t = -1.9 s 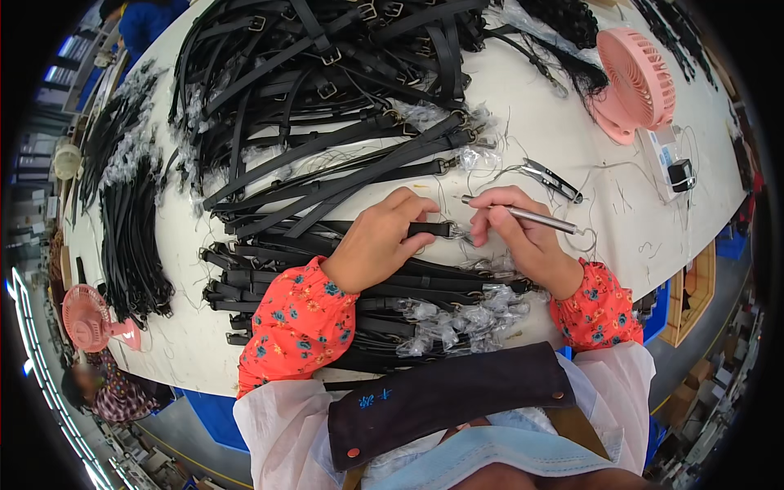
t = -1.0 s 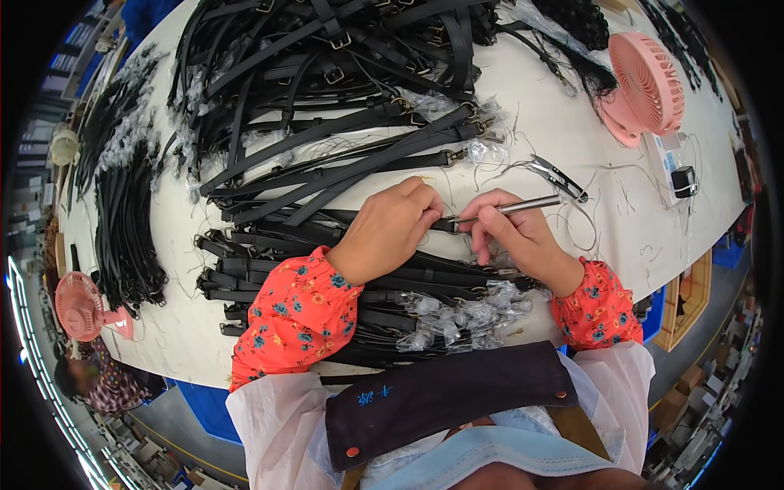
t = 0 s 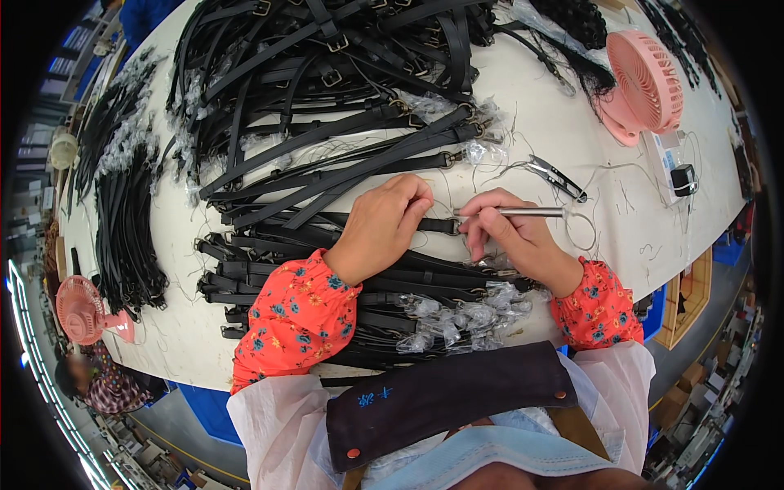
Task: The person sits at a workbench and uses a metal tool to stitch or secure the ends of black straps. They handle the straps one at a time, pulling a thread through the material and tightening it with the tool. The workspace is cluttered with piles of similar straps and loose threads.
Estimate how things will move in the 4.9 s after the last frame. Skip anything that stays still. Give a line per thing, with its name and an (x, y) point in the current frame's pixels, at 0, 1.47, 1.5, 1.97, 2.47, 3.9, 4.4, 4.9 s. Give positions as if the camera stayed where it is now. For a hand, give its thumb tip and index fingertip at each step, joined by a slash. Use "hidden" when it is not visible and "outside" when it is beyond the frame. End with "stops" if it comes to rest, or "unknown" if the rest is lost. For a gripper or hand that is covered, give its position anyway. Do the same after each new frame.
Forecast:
left hand: (424, 203)/(421, 199) (420, 185)/(419, 189) (420, 185)/(419, 189) (423, 186)/(420, 189) (421, 185)/(419, 188) (424, 217)/(425, 211) unknown

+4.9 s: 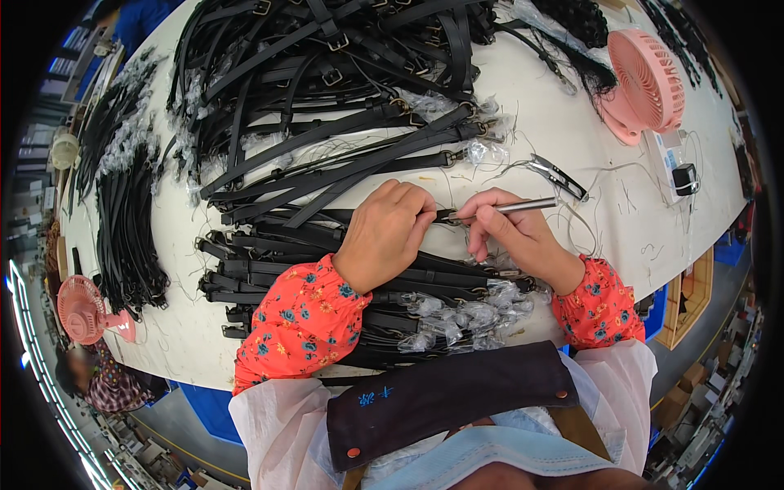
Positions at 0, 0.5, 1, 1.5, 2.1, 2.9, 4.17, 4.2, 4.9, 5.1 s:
silver corded pen tool: (508, 207) (511, 210) (484, 227) (522, 225) (552, 220) (462, 206) (482, 210) (486, 209) (507, 212) (507, 213)
black strap with metal clasp: (337, 216) (329, 216) (375, 214) (389, 184) (402, 200) (382, 200) (408, 202) (409, 201) (377, 202) (380, 203)
left hand: (426, 216)/(425, 210) (411, 182)/(407, 183) (339, 142)/(350, 141) (231, 129)/(232, 128) (304, 152)/(311, 154) (295, 138)/(307, 141) (386, 209)/(388, 201) (395, 220)/(393, 212) (355, 221)/(350, 218) (369, 212)/(368, 202)
right hand: (481, 208)/(460, 216) (484, 209)/(463, 213) (477, 230)/(462, 216) (518, 225)/(505, 211) (540, 211)/(531, 197) (432, 209)/(407, 204) (466, 220)/(448, 204) (469, 218)/(453, 203) (505, 219)/(492, 207) (506, 223)/(492, 208)

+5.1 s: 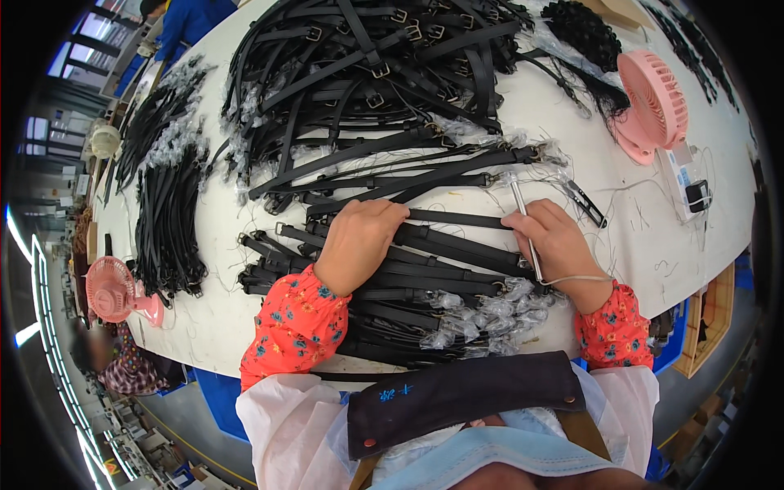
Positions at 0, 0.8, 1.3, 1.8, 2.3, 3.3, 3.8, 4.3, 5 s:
silver corded pen tool: (527, 228) (529, 231) (531, 232) (529, 233) (524, 233) (543, 224) (575, 217) (522, 238) (561, 223)
black strap with metal clasp: (414, 214) (408, 212) (408, 214) (410, 213) (412, 219) (442, 212) (413, 198) (370, 214) (382, 210)
left hand: (404, 222)/(403, 213) (381, 212)/(400, 194) (392, 216)/(400, 203) (396, 205)/(396, 205) (399, 203)/(396, 204) (420, 220)/(427, 209) (336, 171)/(334, 173) (448, 244)/(454, 223) (480, 238)/(477, 230)
right hand: (526, 238)/(513, 222) (528, 242)/(520, 228) (528, 240)/(518, 229) (528, 242)/(517, 227) (526, 248)/(512, 231) (536, 236)/(528, 218) (553, 211)/(551, 200) (507, 250)/(505, 235) (548, 221)/(522, 223)

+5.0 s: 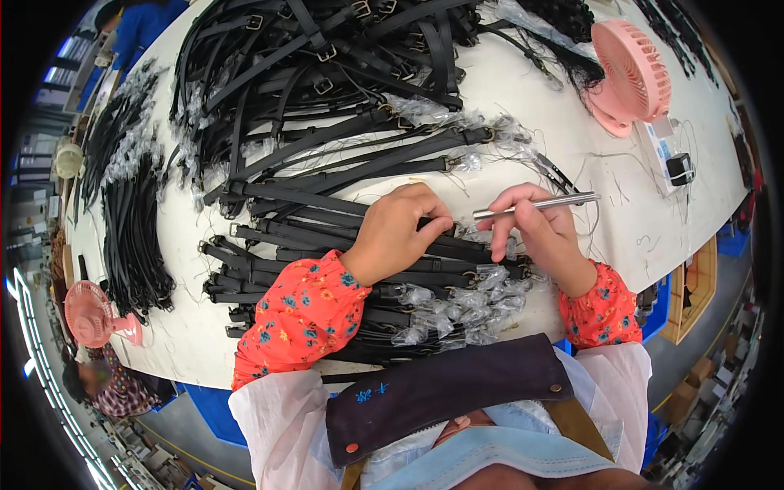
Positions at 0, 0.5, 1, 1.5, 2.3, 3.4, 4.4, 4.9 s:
silver corded pen tool: (534, 205) (508, 219) (505, 219) (506, 218) (508, 215) (509, 215) (511, 216) (515, 215)
black strap with metal clasp: (337, 205) (334, 206) (335, 207) (335, 207) (338, 206) (330, 204) (320, 209) (321, 211)
left hand: (446, 223)/(443, 216) (434, 216)/(430, 216) (436, 219)/(432, 219) (438, 221)/(434, 221) (437, 220)/(435, 216) (413, 200)/(422, 188) (406, 214)/(406, 207) (412, 233)/(422, 221)
right hand: (519, 203)/(491, 207) (480, 222)/(464, 230) (477, 224)/(463, 231) unknown

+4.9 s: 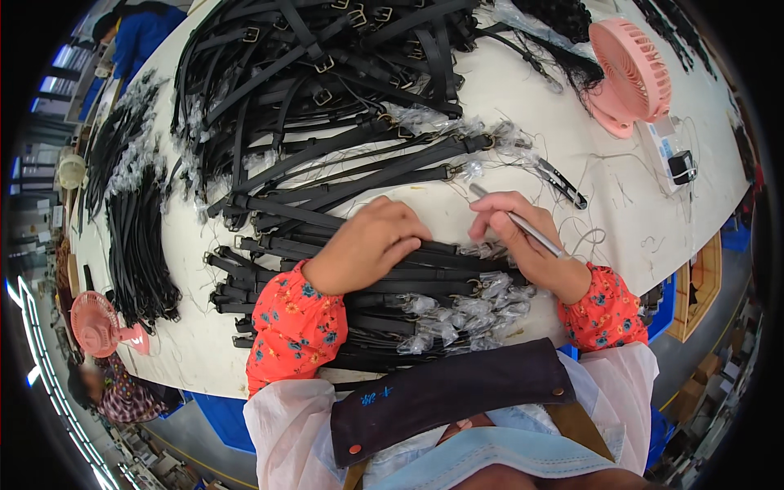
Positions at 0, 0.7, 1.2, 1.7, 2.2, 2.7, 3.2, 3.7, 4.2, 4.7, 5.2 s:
silver corded pen tool: (518, 222) (503, 223) (519, 212) (518, 213) (518, 211) (520, 210) (522, 210) (521, 210) (527, 213) (535, 200) (513, 211)
left hand: (415, 241)/(425, 229) (415, 223)/(424, 199) (432, 242)/(439, 229) (435, 242)/(431, 228) (436, 238)/(433, 231) (433, 244)/(434, 227) (428, 237)/(427, 232) (434, 229)/(431, 220) (427, 239)/(432, 212) (452, 230)/(453, 217) (443, 211)/(437, 211)
right hand: (493, 222)/(475, 210) (484, 222)/(472, 202) (502, 210)/(478, 215) (500, 212)/(476, 221) (501, 210)/(478, 218) (503, 209)/(480, 216) (505, 208)/(482, 215) (505, 208)/(481, 215) (511, 213)/(484, 207) (527, 194)/(495, 203) (496, 211)/(474, 222)

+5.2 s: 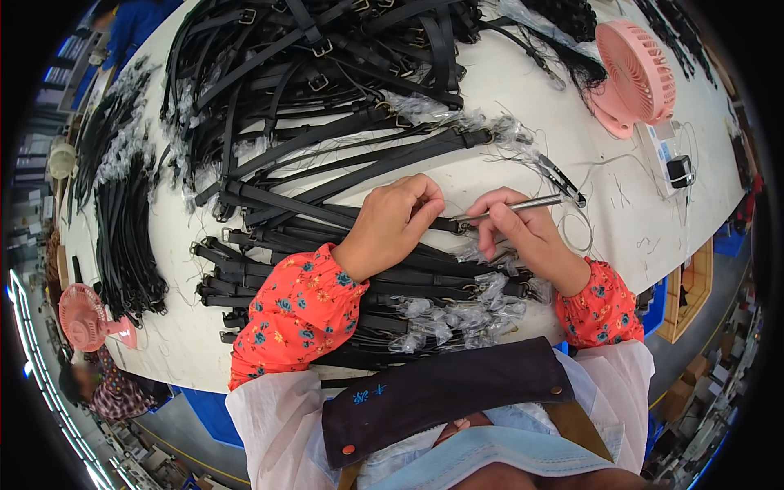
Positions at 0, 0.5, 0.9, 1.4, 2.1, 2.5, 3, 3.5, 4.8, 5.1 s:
silver corded pen tool: (512, 207) (508, 208) (563, 193) (589, 183) (489, 197) (489, 197) (487, 201) stops
black thread snips: (561, 180) (561, 180) (548, 166) (569, 167) (461, 195) (460, 193) (458, 193) (462, 194) (460, 196) (455, 199)
left hand: (439, 205)/(433, 204) (438, 203)/(432, 203) (430, 232)/(431, 213) (423, 205)/(427, 209) (419, 191)/(440, 202) (423, 193)/(442, 203) (425, 196)/(442, 205) stops
right hand: (494, 206)/(471, 217) (491, 206)/(466, 214) (539, 185)/(535, 167) (581, 176)/(580, 157) (462, 209)/(465, 185) (464, 206)/(465, 181) (465, 206)/(467, 184) (462, 208)/(465, 181) (463, 210)/(465, 184) (461, 211)/(462, 187)

